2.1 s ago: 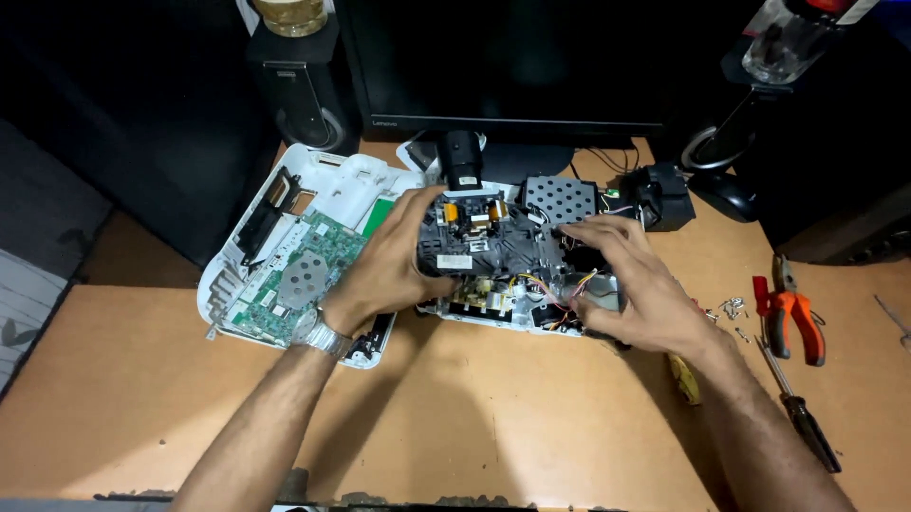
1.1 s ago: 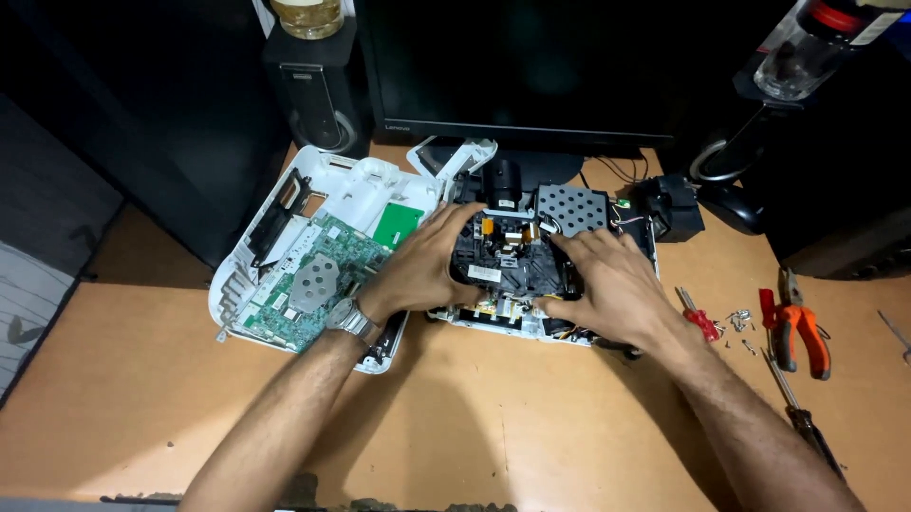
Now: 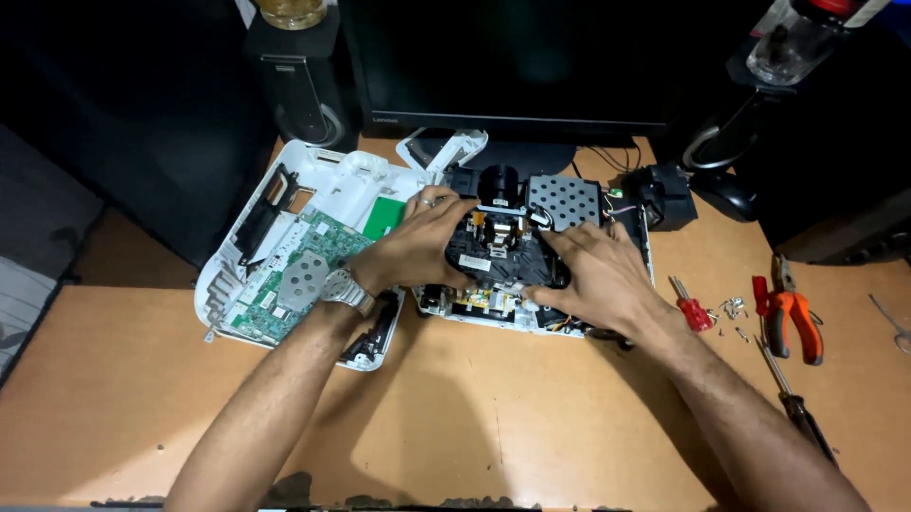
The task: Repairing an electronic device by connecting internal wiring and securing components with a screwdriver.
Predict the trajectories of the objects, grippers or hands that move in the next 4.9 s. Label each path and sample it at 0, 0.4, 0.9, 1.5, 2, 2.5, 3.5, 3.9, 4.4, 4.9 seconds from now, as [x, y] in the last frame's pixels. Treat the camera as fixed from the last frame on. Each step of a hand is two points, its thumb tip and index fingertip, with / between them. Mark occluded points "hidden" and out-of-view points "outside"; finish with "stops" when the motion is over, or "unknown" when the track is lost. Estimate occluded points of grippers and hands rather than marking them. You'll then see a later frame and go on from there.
left hand: [473, 289]/[478, 208] [470, 290]/[478, 209] [470, 292]/[481, 210] [472, 286]/[487, 206] [467, 286]/[471, 204] [469, 284]/[473, 213] [452, 261]/[443, 246] [451, 264]/[442, 248] [450, 259]/[443, 250] [445, 257]/[443, 252]
right hand: [532, 294]/[546, 241] [526, 296]/[544, 245] [609, 247]/[605, 236] [600, 288]/[595, 279] [594, 300]/[594, 299] [597, 298]/[599, 299] [631, 226]/[613, 209] [523, 298]/[540, 241] stops

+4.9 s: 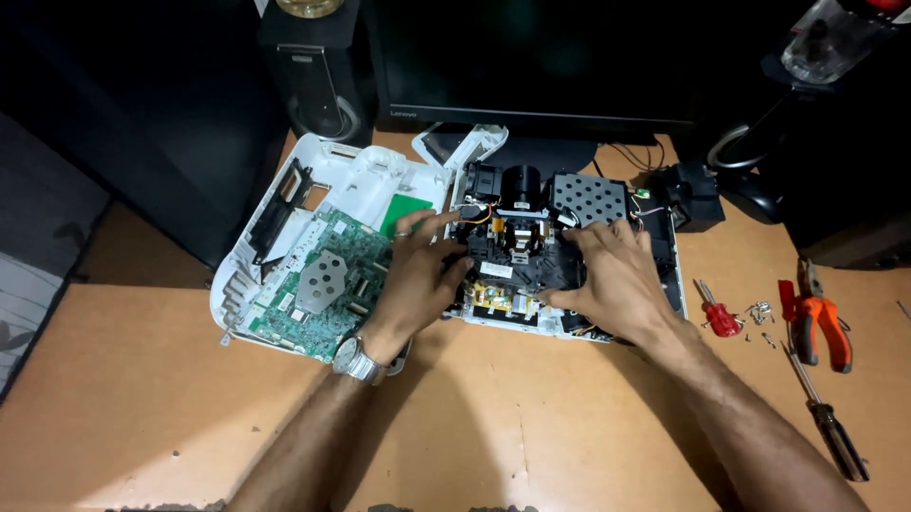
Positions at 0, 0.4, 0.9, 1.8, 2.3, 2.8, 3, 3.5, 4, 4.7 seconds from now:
left hand: [468, 260]/[465, 254] [467, 257]/[474, 248] [472, 271]/[470, 252] [453, 245]/[457, 240] [461, 237]/[449, 221] [456, 232]/[450, 227] [450, 234]/[449, 227] [439, 253]/[439, 258] [434, 250]/[440, 240] [510, 310]/[507, 306]
right hand: [548, 300]/[566, 238] [534, 300]/[564, 240] [547, 300]/[568, 244] [654, 210]/[653, 222] [679, 240]/[667, 237] [677, 245]/[661, 233] [671, 248]/[657, 230] [675, 254]/[659, 237] [678, 258]/[662, 241] [772, 257]/[758, 257]

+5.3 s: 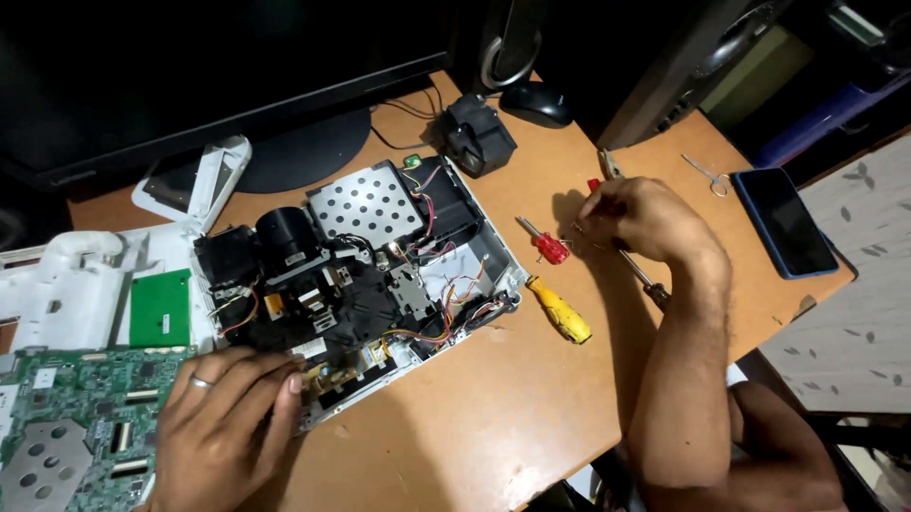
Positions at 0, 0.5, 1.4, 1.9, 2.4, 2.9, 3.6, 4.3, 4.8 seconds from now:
yellow-handled screwdriver: [545, 296] [545, 296] [545, 296] [545, 296] [545, 296] [544, 301] [590, 246] [486, 210] [453, 206]
small silver screw: hidden hidden [571, 206] [525, 232] hidden hidden [273, 331] [294, 363] [282, 355]
left hand: [295, 380]/[293, 376] [294, 375]/[294, 378] [290, 382]/[299, 389] [484, 288]/[479, 257] [420, 314]/[421, 297] [225, 344]/[231, 321] [265, 349]/[272, 331] [276, 362]/[275, 324] [270, 362]/[273, 328]
right hand: [601, 227]/[583, 226] [600, 233]/[597, 229] [596, 203]/[577, 204] [530, 229]/[525, 225] [498, 272]/[489, 266] [512, 265]/[501, 244] [579, 187]/[562, 164] [390, 289]/[373, 296] [360, 276]/[347, 291]

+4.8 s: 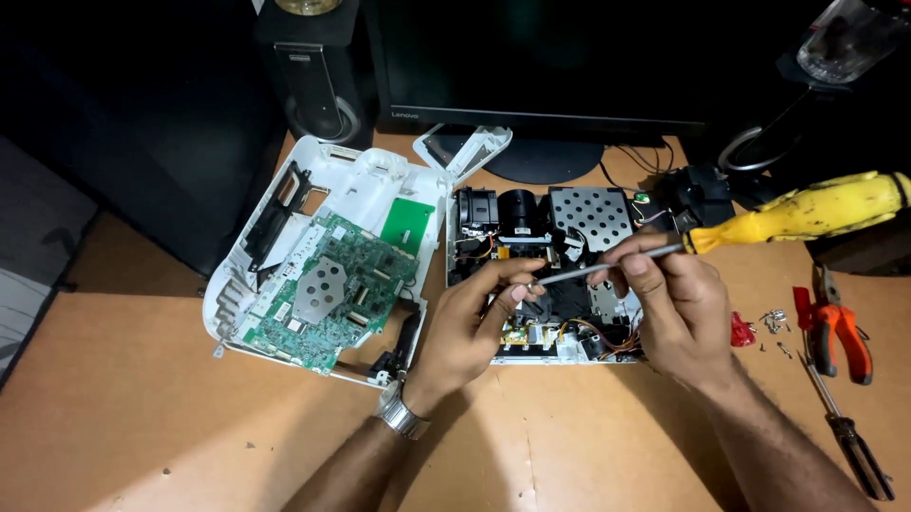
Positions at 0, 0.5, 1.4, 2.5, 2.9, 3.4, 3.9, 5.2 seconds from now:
yellow-handled screwdriver: [743, 230] [701, 213] [653, 212] [580, 244] [575, 244] [564, 252] [555, 253] [560, 259]
small silver screw: [534, 286] [543, 296] [525, 312] [523, 322] [522, 325] [519, 325] hidden hidden
left hand: [520, 287]/[541, 263] [532, 298]/[552, 274] [508, 282]/[538, 268] [508, 287]/[535, 277] [509, 288]/[535, 279] [510, 283]/[535, 273] [535, 300]/[533, 263] [539, 306]/[547, 293]
right hand: [634, 253]/[605, 262] [598, 261]/[585, 257] [570, 274]/[572, 260] [541, 292]/[539, 282] [536, 293]/[537, 284] [529, 299]/[532, 292] [531, 300]/[550, 299] [554, 266]/[588, 234]

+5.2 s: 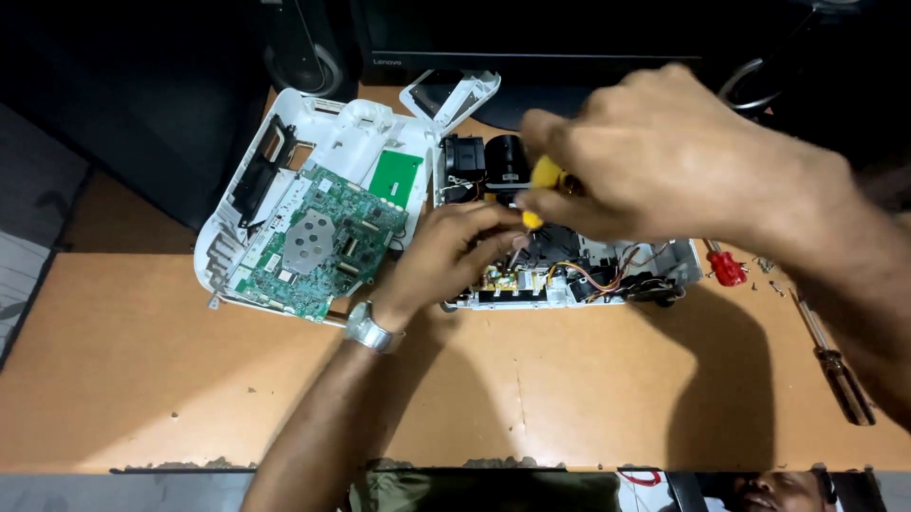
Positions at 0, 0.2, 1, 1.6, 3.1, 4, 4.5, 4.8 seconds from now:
yellow-handled screwdriver: [541, 188] [540, 204] [543, 201] [553, 195] [540, 204] outside outside outside
left hand: [524, 241]/[533, 229] [495, 220]/[513, 212] [529, 250]/[528, 243] [522, 248]/[532, 243] [524, 257]/[540, 251] [576, 291]/[583, 284] [590, 298]/[595, 292] [589, 303]/[596, 297]
right hand: [535, 194]/[569, 159] [544, 235]/[534, 173] [518, 186]/[570, 160] [559, 204]/[570, 175] [521, 245]/[555, 170] outside outside outside

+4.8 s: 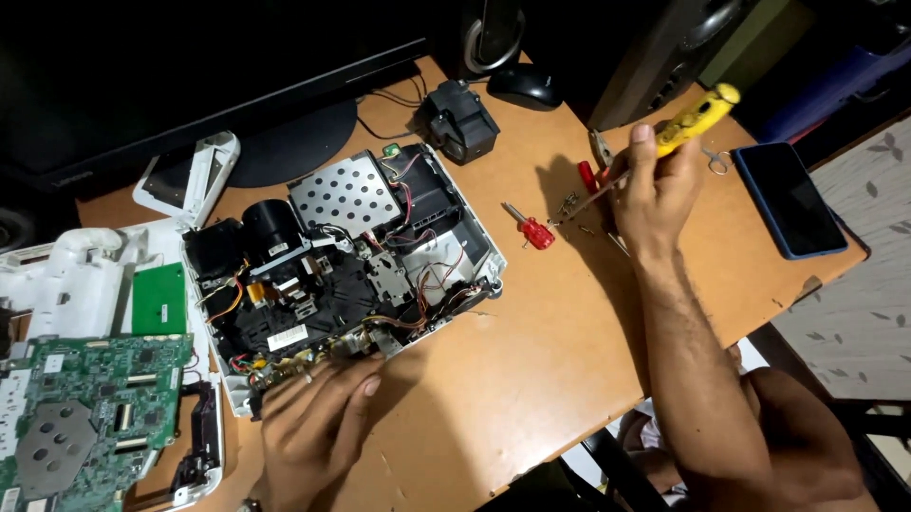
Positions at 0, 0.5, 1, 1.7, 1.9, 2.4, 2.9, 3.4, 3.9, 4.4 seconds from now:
yellow-handled screwdriver: [666, 139] [686, 129] [527, 175] [452, 219] [409, 214] [138, 155] outside [59, 208] [85, 224] [95, 232]
small silver screw: [554, 223] [542, 224] [390, 329] [363, 339] [348, 338] [183, 333] [49, 417] [112, 365] [141, 358] [158, 345]
left hand: [367, 380]/[378, 364] [408, 389]/[414, 376] [413, 357]/[396, 303] [363, 349]/[372, 322] [352, 345]/[357, 322] [200, 345]/[192, 313] [115, 348]/[131, 284] [212, 307]/[217, 287] [207, 326]/[221, 280] [219, 322]/[220, 272]
right hand: [641, 127]/[647, 140] [661, 114]/[663, 130] [502, 160]/[515, 157] [420, 200]/[446, 222] [374, 233]/[397, 244] [86, 203]/[70, 105] outside [37, 192]/outside [70, 216]/outside [85, 238]/[2, 138]

